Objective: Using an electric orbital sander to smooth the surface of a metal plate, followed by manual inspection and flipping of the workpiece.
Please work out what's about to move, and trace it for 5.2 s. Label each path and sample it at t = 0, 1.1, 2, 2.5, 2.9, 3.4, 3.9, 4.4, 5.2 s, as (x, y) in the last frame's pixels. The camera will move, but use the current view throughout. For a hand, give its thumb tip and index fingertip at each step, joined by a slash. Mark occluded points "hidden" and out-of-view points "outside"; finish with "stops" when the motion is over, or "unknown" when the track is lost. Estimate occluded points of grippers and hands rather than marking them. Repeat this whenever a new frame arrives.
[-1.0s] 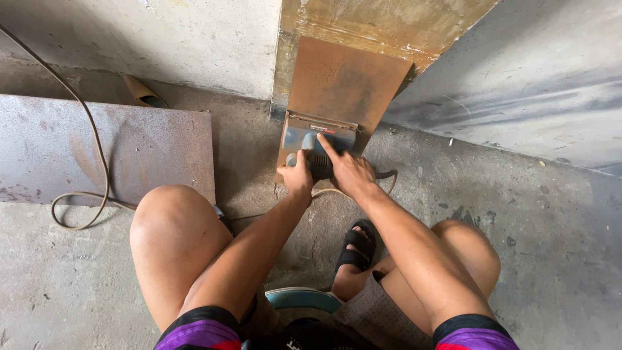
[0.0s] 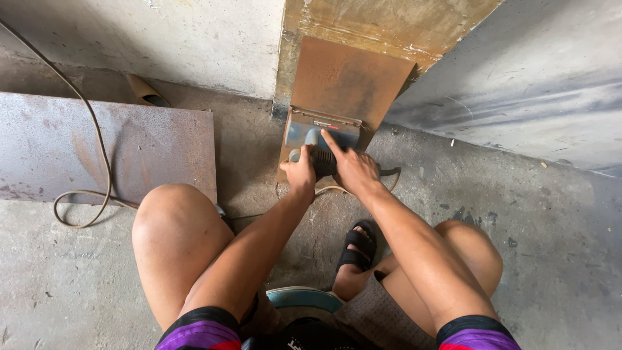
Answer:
blue-gray electric orbital sander: (322, 145) (321, 137) (321, 132) (320, 129) (319, 127) (317, 123) (332, 122) (319, 124) (322, 121)
left hand: (317, 142)/(292, 160) (318, 132)/(293, 150) (319, 126)/(291, 143) (318, 126)/(290, 142) (316, 122)/(289, 139) (312, 117)/(286, 133) (325, 120)/(298, 136) (312, 121)/(285, 139) (315, 119)/(288, 137)
right hand: (338, 177)/(327, 135) (335, 170)/(326, 127) (335, 169)/(326, 124) (335, 165)/(325, 120) (334, 163)/(322, 118) (333, 157)/(319, 113) (350, 159)/(337, 112) (337, 161)/(323, 115) (340, 158)/(325, 111)

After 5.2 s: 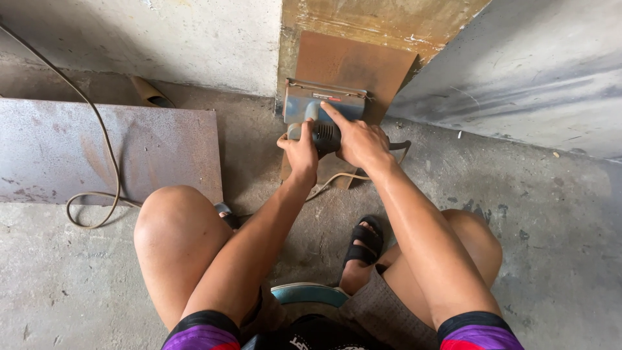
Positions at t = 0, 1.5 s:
blue-gray electric orbital sander: (323, 119) (340, 110)
left hand: (315, 117)/(290, 135) (342, 108)/(319, 123)
right hand: (342, 156)/(326, 109) (364, 149)/(355, 97)

